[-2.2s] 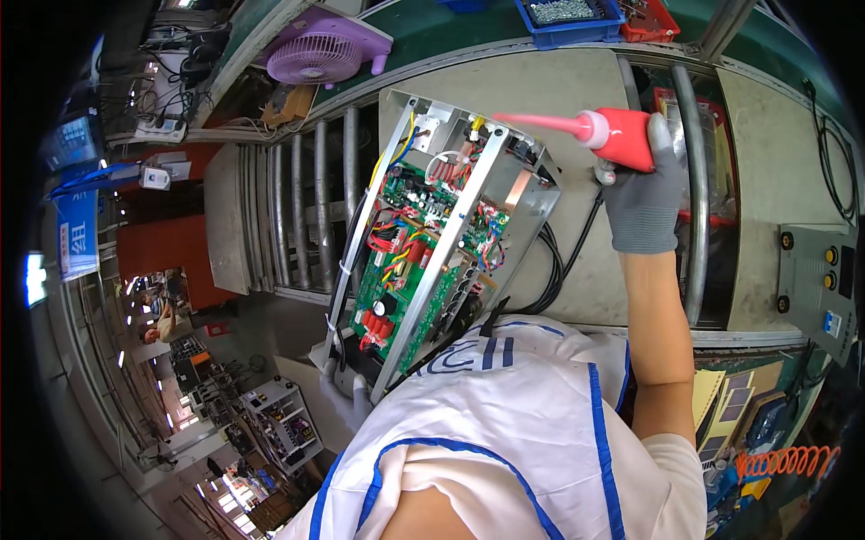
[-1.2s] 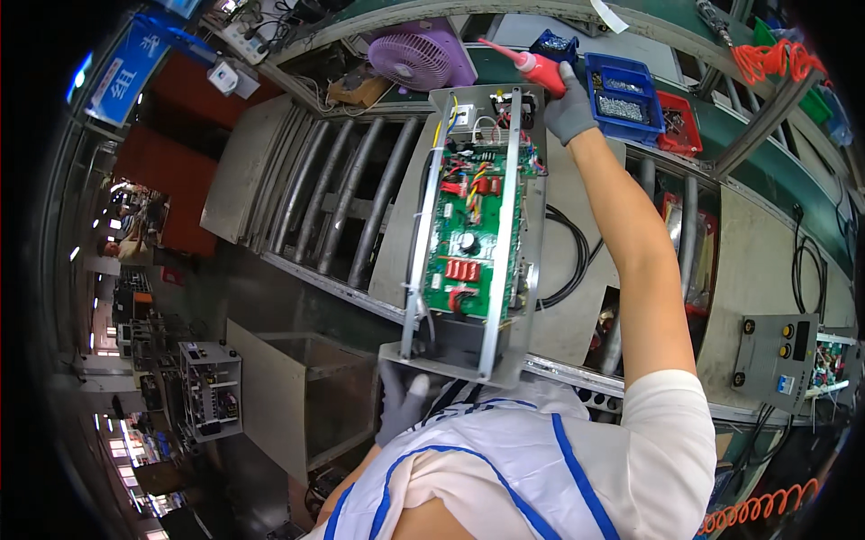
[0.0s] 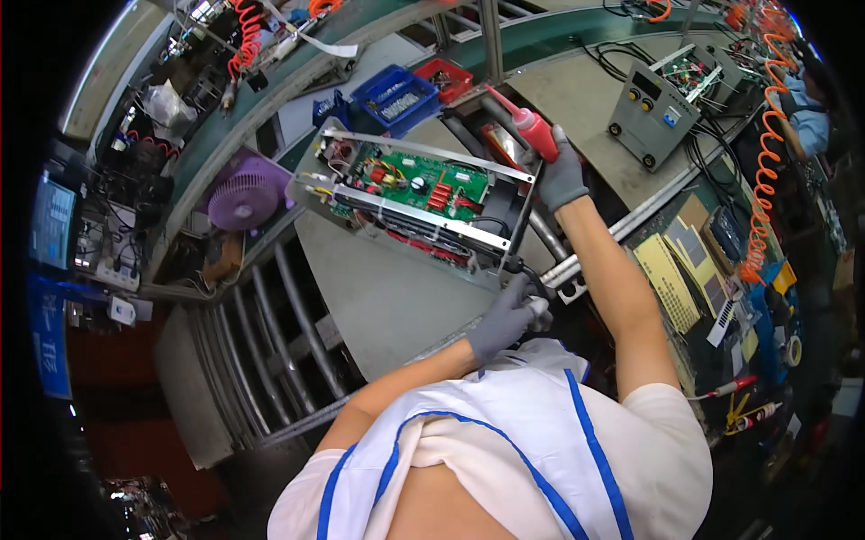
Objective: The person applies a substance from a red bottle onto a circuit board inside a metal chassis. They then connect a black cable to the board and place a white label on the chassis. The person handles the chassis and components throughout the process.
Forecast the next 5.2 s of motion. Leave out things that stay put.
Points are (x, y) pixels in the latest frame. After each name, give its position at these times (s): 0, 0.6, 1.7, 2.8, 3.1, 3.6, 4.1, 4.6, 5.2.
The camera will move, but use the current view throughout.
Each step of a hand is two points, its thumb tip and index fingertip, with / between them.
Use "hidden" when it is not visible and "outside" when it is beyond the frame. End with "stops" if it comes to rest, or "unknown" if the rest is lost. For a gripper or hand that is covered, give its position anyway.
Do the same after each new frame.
red glue bottle: (534, 132) (592, 275) (561, 96) (321, 249) (322, 247) (328, 241) (417, 219) (378, 296) (375, 315)
open metal chassis with circuit boards: (419, 200) (442, 194) (387, 227) (361, 220) (365, 219) (372, 217) (398, 220) stops
black power cable: (531, 281) (542, 142) stops
left hand: (543, 307)/(546, 292) (331, 197)/(331, 182) (295, 266)/(276, 261) (293, 219)/(280, 213) (293, 217)/(280, 212) (291, 217)/(282, 213) stops
right hand: (560, 131)/(543, 134) (622, 278)/(594, 254) (579, 96)/(554, 95) (333, 258)/(314, 240) (335, 255)/(314, 238) (340, 250)/(322, 229) (429, 200)/(418, 204) (379, 303)/(377, 278) (382, 324)/(372, 303)

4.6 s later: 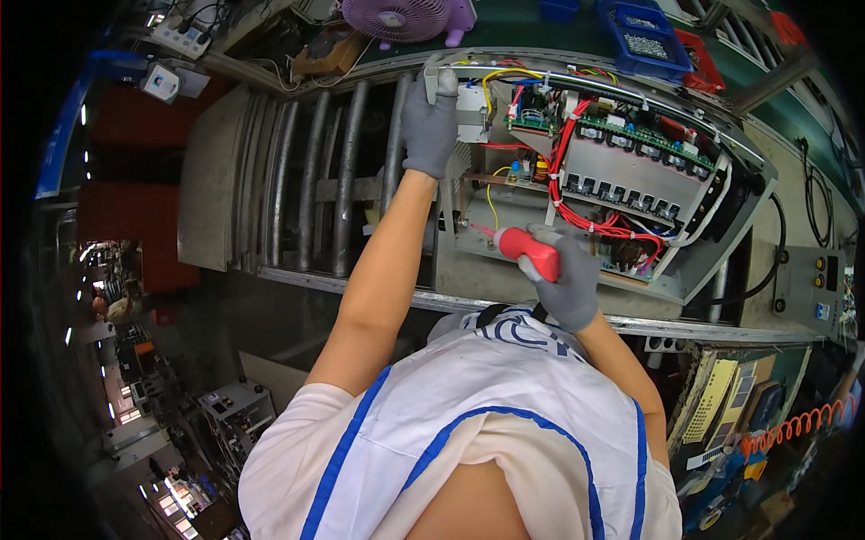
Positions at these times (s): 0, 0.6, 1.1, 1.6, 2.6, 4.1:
red glue bottle: (526, 251) (500, 260) (564, 243) (554, 240) (670, 321) (684, 290)
left hand: (452, 74)/(438, 59) (459, 72)/(443, 59) (461, 70)/(449, 59) (462, 70)/(449, 58) (449, 68)/(441, 54) (427, 69)/(420, 62)
right hand: (521, 259)/(541, 231) (500, 273)/(508, 247) (562, 254)/(583, 235) (556, 255)/(571, 234) (666, 318)/(691, 321) (684, 283)/(697, 284)

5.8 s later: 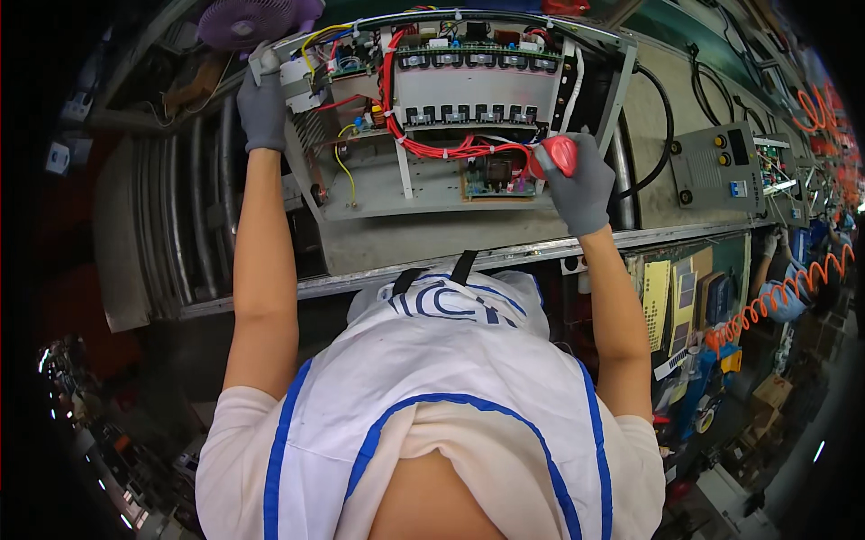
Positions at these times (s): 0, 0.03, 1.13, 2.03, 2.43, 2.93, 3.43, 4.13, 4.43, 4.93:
red glue bottle: (557, 155) (555, 155) (465, 193) (421, 210) (420, 204) (419, 201) (439, 206) (610, 187) (699, 214) (618, 151)
open metal chassis with circuit boards: (453, 115) (453, 116) (362, 117) (347, 107) (351, 100) (361, 110) (379, 102) (441, 96) (433, 149) (409, 171)
left hand: (269, 56)/(267, 46) (269, 56)/(266, 47) (287, 50)/(269, 42) (289, 57)/(268, 43) (283, 56)/(265, 46) (282, 53)/(264, 43) (279, 55)/(264, 44) (271, 72)/(262, 60) (277, 205)/(254, 183) (239, 249)/(228, 211)
right hand: (540, 152)/(566, 140) (539, 151)/(564, 139) (475, 194)/(459, 174) (434, 208)/(422, 192) (430, 210)/(421, 194) (430, 201)/(419, 191) (453, 209)/(433, 189) (655, 192)/(623, 168) (733, 230)/(704, 188) (673, 124)/(643, 105)

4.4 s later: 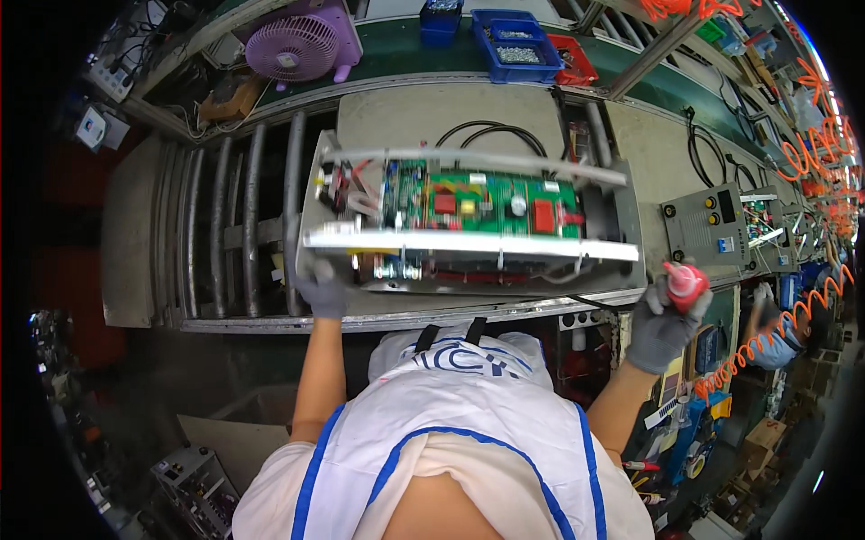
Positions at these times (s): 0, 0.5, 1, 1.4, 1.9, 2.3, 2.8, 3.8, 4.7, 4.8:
red glue bottle: (684, 285) (622, 240) (565, 175) (588, 178) (683, 231) (696, 269) (695, 306) (711, 353) stops
open metal chassis with circuit boards: (466, 220) (453, 243) (457, 252) (460, 261) (462, 251) (458, 249) (448, 251) (389, 234) (374, 235) (366, 241)
black power cable: (493, 135) (493, 135) (493, 135) (493, 135) (493, 135) (493, 135) (493, 135) (493, 135) (493, 135) (497, 160)
left hand: (324, 251)/(299, 224) (297, 288)/(278, 249) (289, 273)/(292, 254) (282, 272)/(284, 257) (296, 268)/(298, 251) (306, 267)/(304, 251) (311, 268)/(299, 245) (242, 267)/(237, 267) (218, 273)/(223, 267) (214, 277)/(221, 270)
right hand: (711, 297)/(690, 263) (666, 221)/(645, 200) (582, 148)/(584, 144) (609, 154)/(601, 153) (702, 218)/(681, 207) (713, 265)/(692, 252) (710, 314)/(694, 290) (715, 362)/(709, 358) (594, 343)/(599, 316) (587, 346)/(584, 331)

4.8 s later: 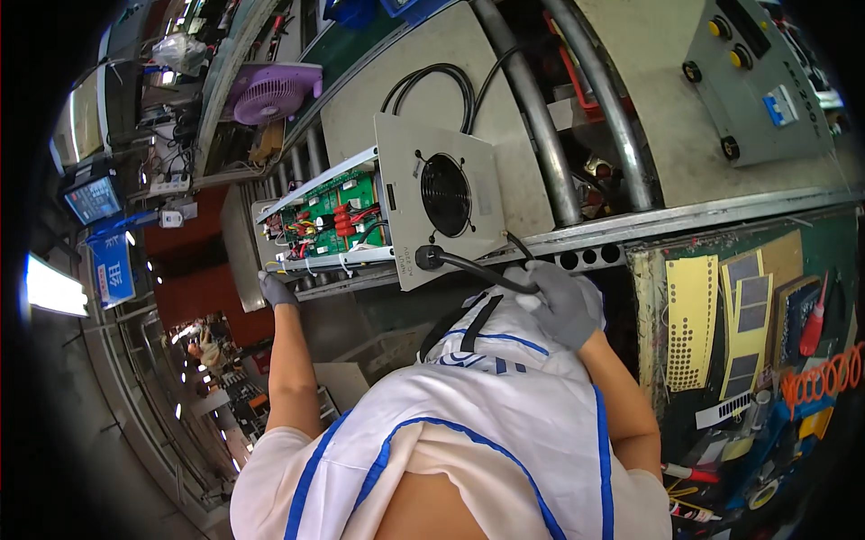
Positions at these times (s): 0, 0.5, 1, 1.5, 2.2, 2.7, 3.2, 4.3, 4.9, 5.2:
open metal chassis with circuit boards: (378, 209) (378, 231) (384, 232) (363, 215) (312, 248) (300, 239) (325, 211) (363, 180) (313, 217) (309, 295)
black power cable: (435, 101) (423, 115) (428, 123) (420, 109) (618, 147) stops
left hand: (259, 271)/(270, 263) (261, 275)/(270, 271) (268, 274)/(277, 269) (273, 266)/(283, 261) (282, 255)/(301, 230) (304, 255)/(317, 246) (361, 240)/(382, 229) (391, 237)/(388, 237) (396, 256)/(397, 253) (387, 311)/(389, 307)
right hand: (519, 303)/(531, 281) (527, 292)/(535, 284) (522, 267)/(523, 261) (478, 277)/(482, 254) (382, 253)/(401, 207) (345, 141)/(374, 114) (338, 125)/(370, 98) (374, 62)/(392, 58) (264, 160)/(275, 156) (231, 242)/(239, 238)

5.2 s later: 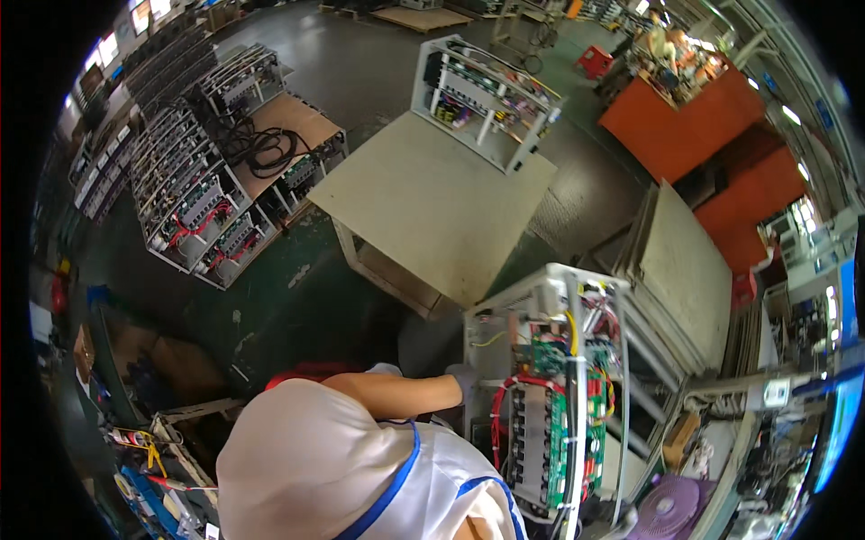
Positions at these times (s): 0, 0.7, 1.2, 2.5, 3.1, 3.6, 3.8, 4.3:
open metal chassis with circuit boards: (547, 405) (453, 155) (455, 155) (465, 105) (465, 105) (465, 105) hidden hidden
grey square pallet board: hidden hidden hidden (546, 469) (631, 313) (689, 265) (689, 277) (689, 277)
left hand: (462, 392)/(464, 390) (416, 191)/(417, 192) (419, 186)/(420, 188) (577, 383)/(560, 375) (583, 217)/(569, 220) (635, 281)/(647, 254) (638, 275)/(644, 252) (636, 323)/(659, 302)
right hand: (648, 463)/(637, 467) (563, 128)/(564, 147) (560, 122)/(553, 130) (441, 524)/(424, 523) (605, 432)/(599, 429) (638, 380)/(638, 383) (589, 422)/(585, 425) (390, 537)/(381, 537)

